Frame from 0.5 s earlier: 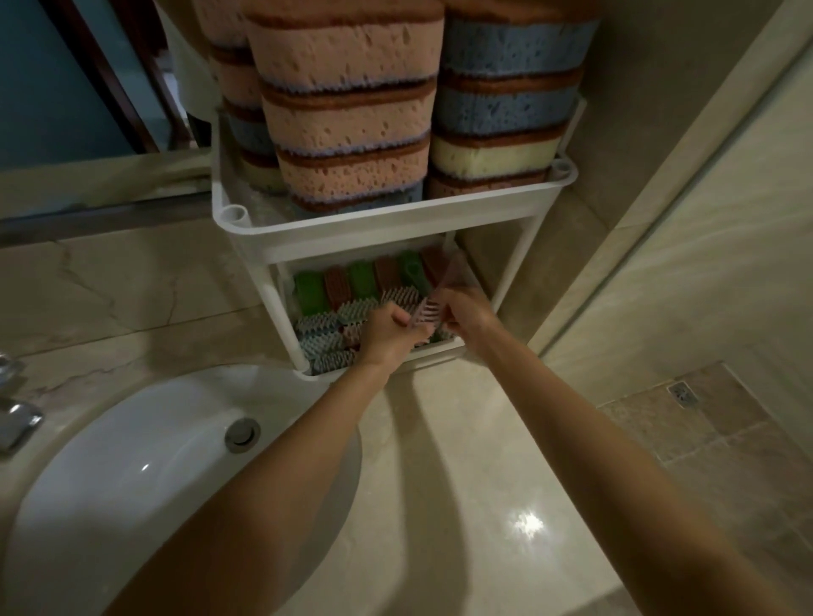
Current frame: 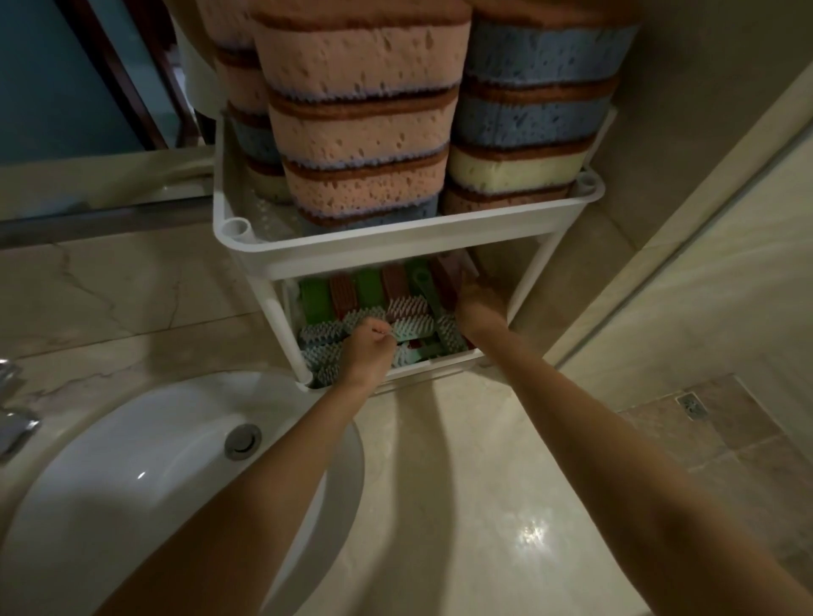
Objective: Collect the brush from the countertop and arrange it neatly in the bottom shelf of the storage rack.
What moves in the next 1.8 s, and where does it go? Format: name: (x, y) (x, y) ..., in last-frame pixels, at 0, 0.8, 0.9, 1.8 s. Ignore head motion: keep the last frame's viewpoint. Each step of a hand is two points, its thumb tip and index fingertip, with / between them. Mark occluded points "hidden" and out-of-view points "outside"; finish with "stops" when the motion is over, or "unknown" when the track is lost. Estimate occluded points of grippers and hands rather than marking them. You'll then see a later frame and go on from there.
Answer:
right hand: (464, 286)/(463, 277) (457, 302)/(456, 291) (455, 295)/(456, 288) (471, 314)/(467, 302)

